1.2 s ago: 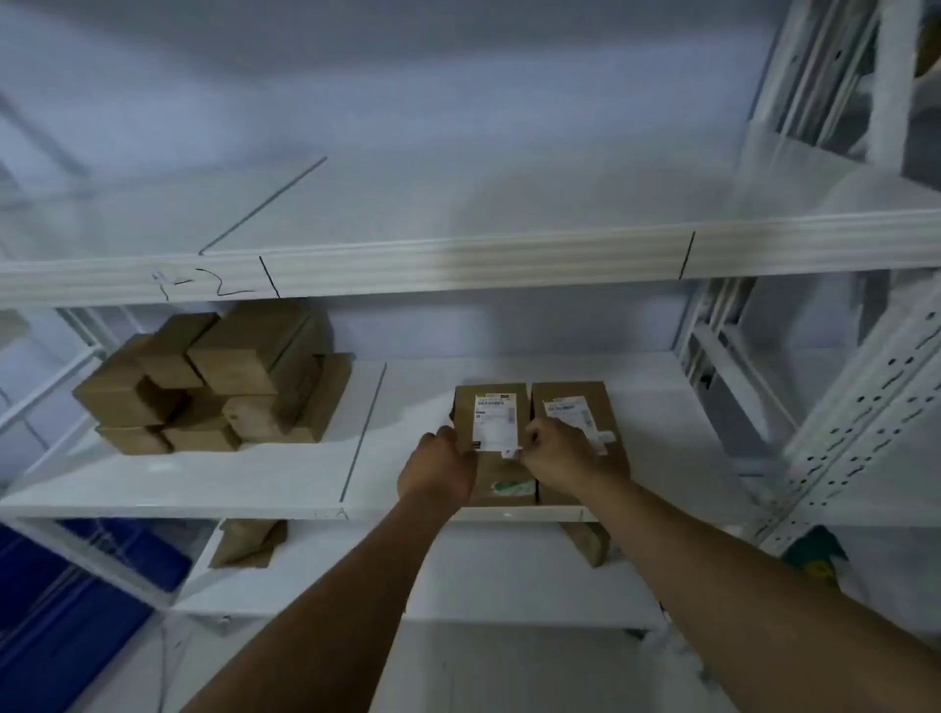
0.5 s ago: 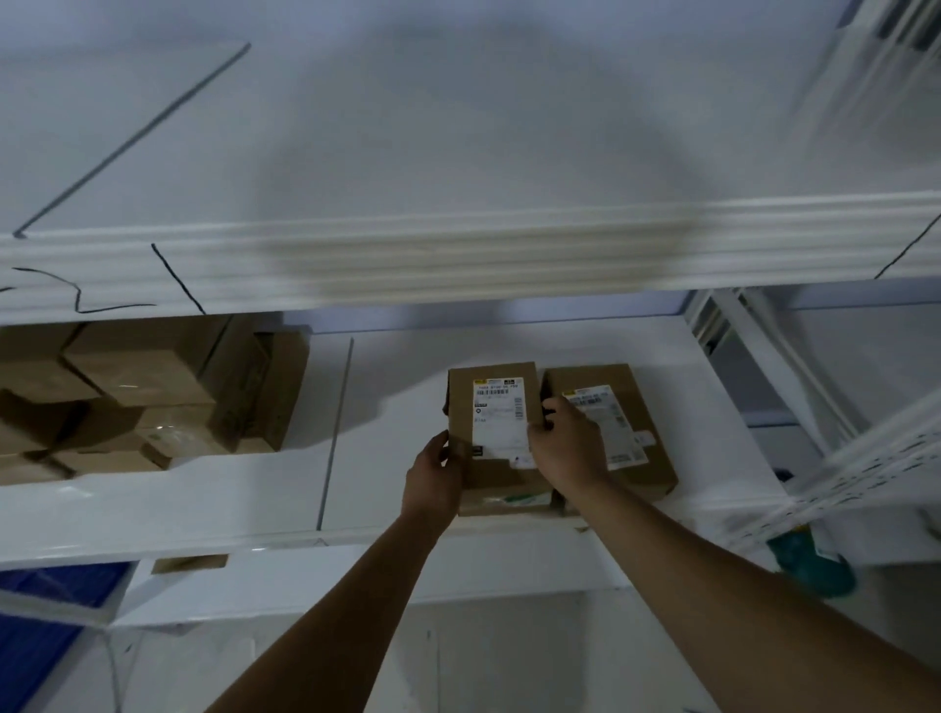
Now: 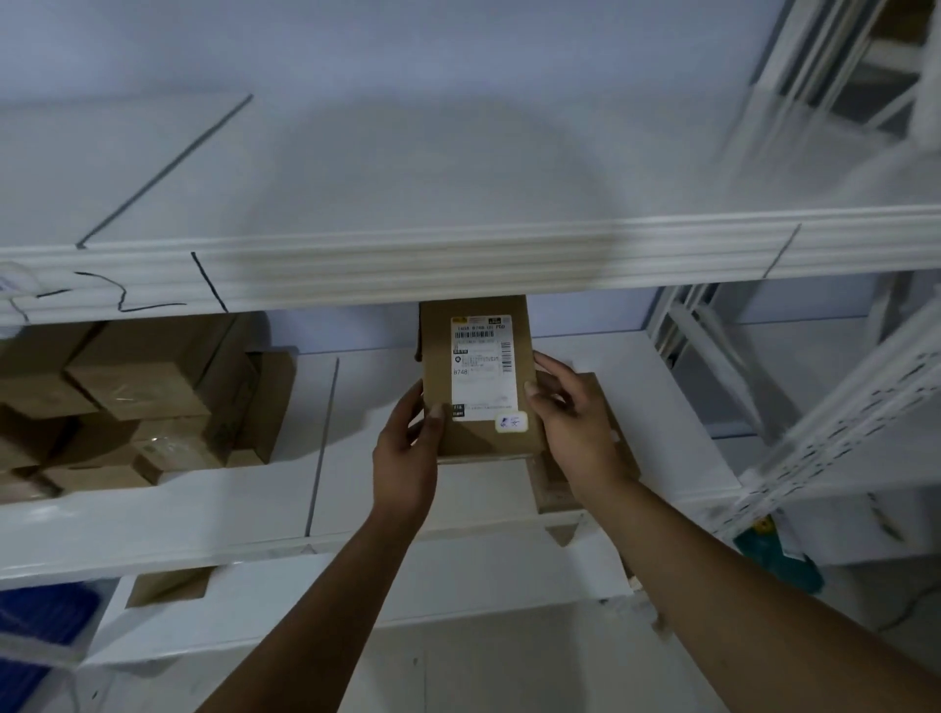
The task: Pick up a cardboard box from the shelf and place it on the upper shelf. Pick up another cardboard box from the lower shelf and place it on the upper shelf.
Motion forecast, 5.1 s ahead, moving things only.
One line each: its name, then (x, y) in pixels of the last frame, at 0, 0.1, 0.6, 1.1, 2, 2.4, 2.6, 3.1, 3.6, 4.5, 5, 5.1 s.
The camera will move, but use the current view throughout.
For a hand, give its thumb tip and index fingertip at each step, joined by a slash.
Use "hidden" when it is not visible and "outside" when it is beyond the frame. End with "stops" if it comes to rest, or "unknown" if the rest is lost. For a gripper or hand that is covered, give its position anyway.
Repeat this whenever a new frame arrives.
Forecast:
cardboard box with label and green tape: (478, 378) (489, 380) (555, 464) (459, 356) outside outside outside outside outside outside stops
left hand: (434, 406)/(424, 380) (444, 415)/(433, 383) (529, 618)/(504, 527) outside/(224, 620) unknown
right hand: (529, 389)/(531, 358) (545, 398)/(550, 368) (723, 550)/(684, 477) (872, 630)/(778, 376) unknown

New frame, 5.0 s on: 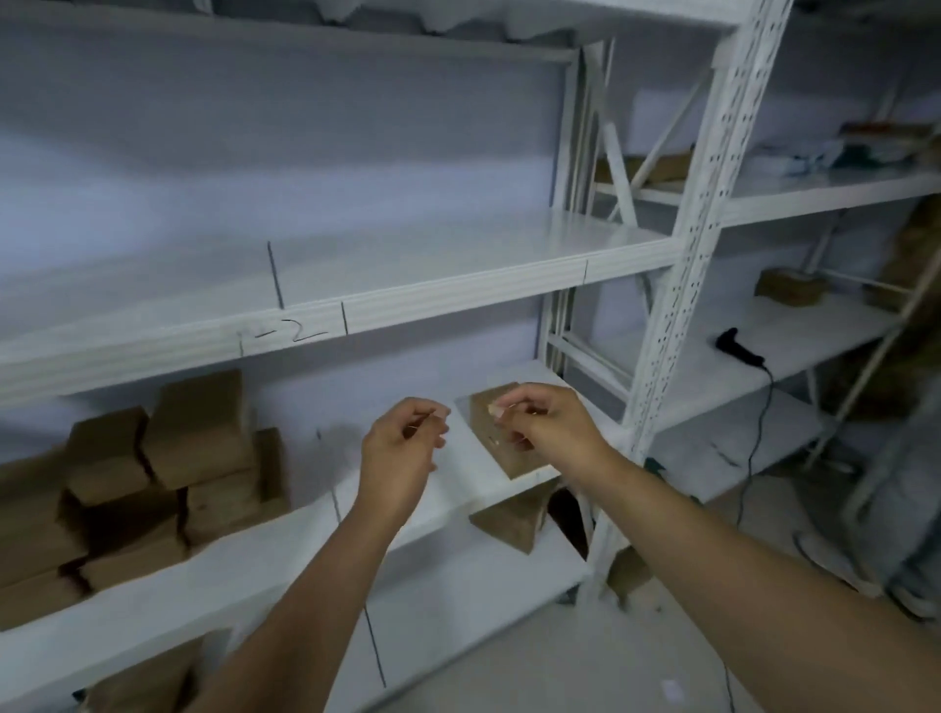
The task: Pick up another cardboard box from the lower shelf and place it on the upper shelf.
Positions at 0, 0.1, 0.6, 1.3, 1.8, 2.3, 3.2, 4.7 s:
cardboard box with white label: (507, 429) (507, 429) (507, 429) (515, 414) (539, 382) (558, 319) (424, 291) (210, 232)
left hand: (431, 421)/(448, 418) (466, 430)/(480, 429) (511, 440)/(515, 439) (530, 427)/(511, 417) (559, 421)/(534, 387) (613, 356)/(556, 326) (484, 353)/(414, 311) (163, 299)/(125, 245)
right hand: (498, 419)/(494, 416) (530, 431)/(525, 426) (553, 433)/(557, 423) (557, 415)/(552, 411) (603, 392)/(590, 377) (641, 346)/(621, 317) (536, 324)/(515, 275) (255, 287)/(273, 242)

